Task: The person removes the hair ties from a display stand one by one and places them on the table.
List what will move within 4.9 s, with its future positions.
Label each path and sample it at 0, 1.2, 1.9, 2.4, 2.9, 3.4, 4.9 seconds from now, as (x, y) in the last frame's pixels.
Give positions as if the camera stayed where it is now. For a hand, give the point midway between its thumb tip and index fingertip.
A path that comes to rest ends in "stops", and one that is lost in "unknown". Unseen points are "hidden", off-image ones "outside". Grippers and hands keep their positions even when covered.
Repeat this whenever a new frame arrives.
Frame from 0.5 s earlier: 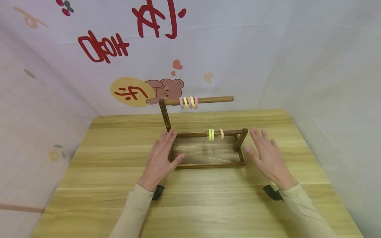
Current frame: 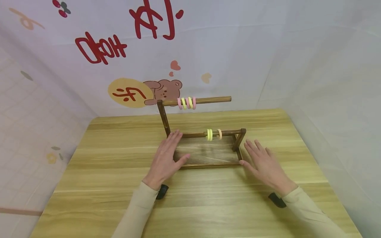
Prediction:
yellow hair tie: (208, 135) (208, 135) (208, 135) (208, 135) (208, 135) (208, 134) (195, 137)
left hand: (185, 144) (199, 136) (204, 134) (205, 133) (206, 133) (210, 133) (197, 137)
right hand: (244, 152) (243, 137) (246, 133) stops

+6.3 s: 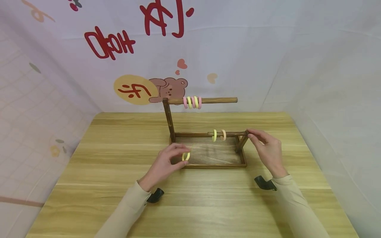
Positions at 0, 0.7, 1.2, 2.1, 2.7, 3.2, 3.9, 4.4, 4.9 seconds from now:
yellow hair tie: (186, 156) (181, 168) (178, 176) (176, 187) (178, 187) (182, 188) stops
left hand: (190, 158) (185, 171) (182, 179) (181, 190) (183, 191) (183, 191) (181, 188) (192, 172) (203, 150)

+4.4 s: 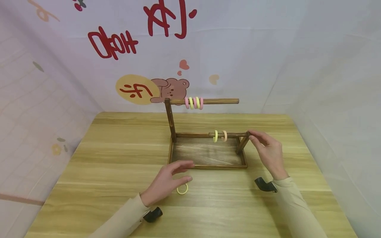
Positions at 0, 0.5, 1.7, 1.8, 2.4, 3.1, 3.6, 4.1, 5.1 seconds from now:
yellow hair tie: (215, 136) (215, 136) (216, 134) (216, 134) (216, 134) (204, 137) (196, 143) (193, 152) (193, 175)
left hand: (193, 172) (204, 150) (216, 136) (217, 136) (217, 135) (206, 137) (199, 143) (196, 152) (196, 177)

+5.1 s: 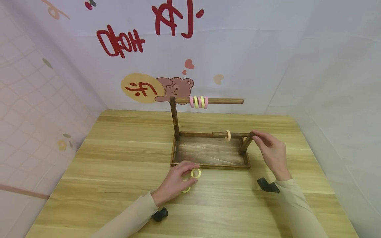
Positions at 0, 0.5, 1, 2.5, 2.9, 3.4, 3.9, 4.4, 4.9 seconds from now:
yellow hair tie: (196, 173) (195, 183) (197, 186) (199, 189) stops
left hand: (199, 175) (198, 186) (200, 189) (200, 188) (203, 176) (207, 155) (217, 139) (222, 134) (227, 133)

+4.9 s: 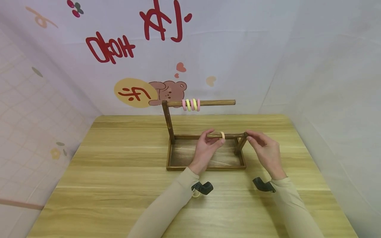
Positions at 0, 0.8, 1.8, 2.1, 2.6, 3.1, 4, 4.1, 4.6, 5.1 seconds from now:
peach hair tie: (223, 136) (221, 136) (212, 137) (209, 137) (202, 136) (200, 143) (204, 161) (205, 164) (208, 175) (210, 184)
left hand: (221, 135) (220, 135) (214, 136) (211, 137) (204, 137) (202, 144) (207, 162) (207, 165) (210, 177) (213, 186)

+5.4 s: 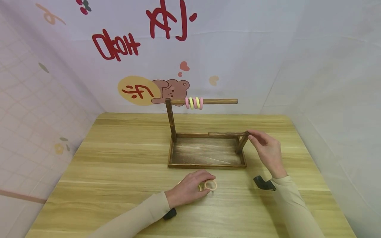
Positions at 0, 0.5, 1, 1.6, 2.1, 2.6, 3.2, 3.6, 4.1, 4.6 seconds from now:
left hand: (213, 186) (212, 188) (212, 188) (212, 177) (190, 151) (167, 115) (168, 96) (169, 99) stops
right hand: (250, 134) (250, 134) (250, 134) (250, 134) (250, 134) (250, 134) (250, 134) (250, 134) (253, 121) (227, 106)

